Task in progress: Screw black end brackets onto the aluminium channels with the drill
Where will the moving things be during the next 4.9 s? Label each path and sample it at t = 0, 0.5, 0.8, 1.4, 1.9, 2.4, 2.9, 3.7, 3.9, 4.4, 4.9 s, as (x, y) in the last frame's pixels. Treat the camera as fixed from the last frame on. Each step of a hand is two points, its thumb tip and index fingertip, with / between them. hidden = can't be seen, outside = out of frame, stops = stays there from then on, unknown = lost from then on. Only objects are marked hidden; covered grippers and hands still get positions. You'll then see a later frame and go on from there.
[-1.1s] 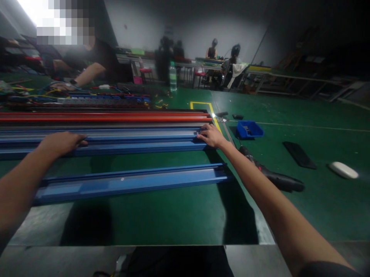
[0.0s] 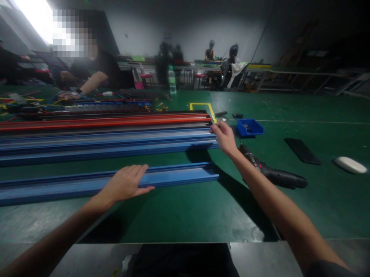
blue aluminium channel: (109, 183) (114, 183) (117, 181) (110, 178) (121, 176) (96, 175) stops
blue aluminium channel: (108, 152) (108, 152) (108, 152) (108, 152) (124, 141) (128, 144) (125, 151) (112, 150) (112, 150) (112, 149) (123, 150)
left hand: (154, 186)/(149, 168) (153, 185)/(147, 168) (152, 185)/(146, 168) (151, 184)/(146, 169) (152, 184)/(148, 167) (133, 151)/(134, 146) (121, 159)/(123, 164) (127, 158)/(126, 159) (126, 157)/(128, 155) (122, 155)/(127, 150) (139, 178)/(139, 165)
right hand: (214, 124)/(208, 128) (172, 183)/(181, 169) (171, 184)/(179, 167) (177, 176)/(180, 161) (203, 150)/(200, 142) (209, 147)/(202, 147) (209, 151)/(204, 152) (209, 151)/(203, 149) (208, 149)/(203, 148) (207, 148)/(202, 144) (229, 134)/(225, 129)

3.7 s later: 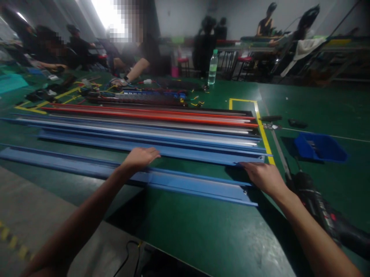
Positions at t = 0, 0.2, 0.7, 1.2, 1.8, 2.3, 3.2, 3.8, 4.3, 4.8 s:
blue aluminium channel: (136, 176) (136, 176) (136, 176) (136, 176) (144, 181) (154, 180) (162, 179) (154, 181) (157, 181) (153, 177)
blue aluminium channel: (147, 148) (147, 148) (148, 147) (155, 150) stops
left hand: (158, 156)/(157, 155) (158, 154)/(159, 151) (155, 152)/(159, 147) (168, 182)/(169, 167) (178, 188)/(174, 168) (180, 185)/(177, 166) (176, 186)/(174, 171) (177, 187)/(174, 170) (176, 187)/(174, 169) (160, 172)/(162, 164)
right hand: (247, 167)/(239, 163) (247, 165)/(239, 161) (245, 163)/(238, 156) (285, 156)/(278, 145) (263, 153)/(262, 166) (294, 151)/(290, 156) (311, 144)/(311, 143) (310, 153)/(305, 147) (312, 148)/(310, 147) (329, 138)/(324, 140)

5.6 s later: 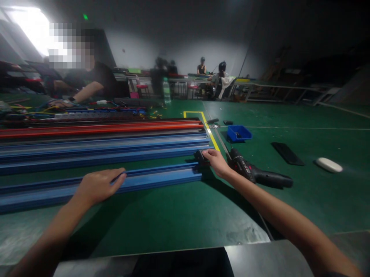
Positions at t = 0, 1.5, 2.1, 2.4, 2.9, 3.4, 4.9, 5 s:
black end bracket: (201, 156) (201, 166) (200, 162) (201, 162) (194, 180) (190, 182) (181, 177) (180, 177)
left hand: (122, 176)/(123, 172) (175, 191)/(177, 172) (175, 190)/(177, 172) (176, 189)/(177, 172) (176, 189)/(177, 173) (176, 190)/(177, 172) (176, 189)/(184, 165) (176, 189)/(184, 164)
right hand: (200, 150)/(204, 156) (196, 173)/(199, 163) (197, 169)/(199, 154) (196, 169)/(199, 156) (191, 180)/(198, 186) (188, 193)/(184, 174) (191, 191)/(180, 177) (191, 192)/(180, 177)

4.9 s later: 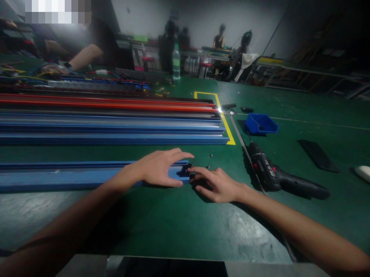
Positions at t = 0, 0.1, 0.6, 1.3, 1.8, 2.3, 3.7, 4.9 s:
blue aluminium channel: (94, 175) (96, 176) (99, 175) (100, 174) (100, 175) (100, 172) (102, 174) (106, 174)
left hand: (182, 185)/(193, 156) (182, 184)/(194, 155) (182, 185)/(192, 156) (182, 183)/(190, 161) (182, 183)/(190, 162) (182, 177)/(189, 157) (182, 181)/(189, 158) (182, 181)/(191, 162)
right hand: (199, 189)/(187, 171) (199, 189)/(188, 172) (198, 181)/(191, 172) (195, 187)/(191, 176) (195, 184)/(190, 179) (194, 182)/(190, 175) (195, 182)/(191, 176) (193, 181)/(191, 179)

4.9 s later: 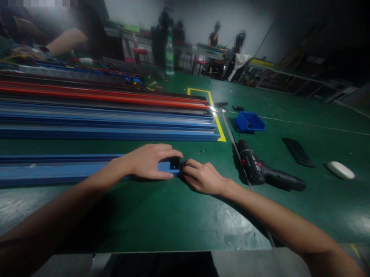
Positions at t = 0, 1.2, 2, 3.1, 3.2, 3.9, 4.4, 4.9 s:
blue aluminium channel: (89, 168) (76, 171) (74, 170) (77, 170) (77, 170) (71, 169) (67, 170) (64, 169)
black cordless drill: (260, 168) (260, 168) (260, 168) (253, 181) (254, 181) (255, 199) (251, 202) (248, 201)
left hand: (172, 176)/(182, 157) (173, 173)/(182, 150) (174, 173)/(181, 152) (174, 172)/(181, 152) (174, 172)/(181, 152) (175, 173)/(183, 148) (174, 173)/(181, 150) (175, 173)/(181, 151)
right hand: (184, 176)/(182, 174) (243, 128)/(242, 129) (232, 132)/(233, 132) (222, 142)/(221, 141) (222, 142)/(220, 141) (206, 149)/(211, 151) (194, 157)/(199, 161) (192, 160)/(200, 163)

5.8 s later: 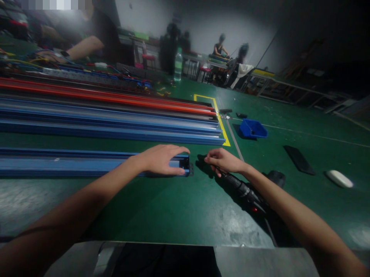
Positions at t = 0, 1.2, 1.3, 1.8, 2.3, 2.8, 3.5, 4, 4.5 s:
blue aluminium channel: (95, 164) (93, 164) (91, 164) (97, 163) (86, 164) (81, 166) (25, 165) (72, 162) (79, 161)
black end bracket: (187, 165) (188, 166) (188, 166) (188, 167) (187, 166) (187, 166) (166, 169) (169, 170) (169, 170)
black cordless drill: (254, 199) (255, 199) (255, 199) (257, 200) (260, 203) (267, 206) (250, 166) (241, 170) (241, 167)
left hand: (184, 173)/(189, 154) (185, 173)/(191, 159) (185, 173)/(191, 159) (185, 173)/(191, 159) (184, 178)/(192, 160) (179, 176)/(192, 161) (157, 177)/(169, 162) (166, 168)/(171, 166) (165, 168)/(169, 166)
right hand: (203, 161)/(210, 163) (207, 163)/(212, 166) (209, 161)/(213, 165) (272, 193)/(245, 182) (260, 194)/(255, 194) (283, 195)/(265, 190) (248, 177)/(230, 174) (243, 176)/(231, 181) (241, 169)/(233, 178)

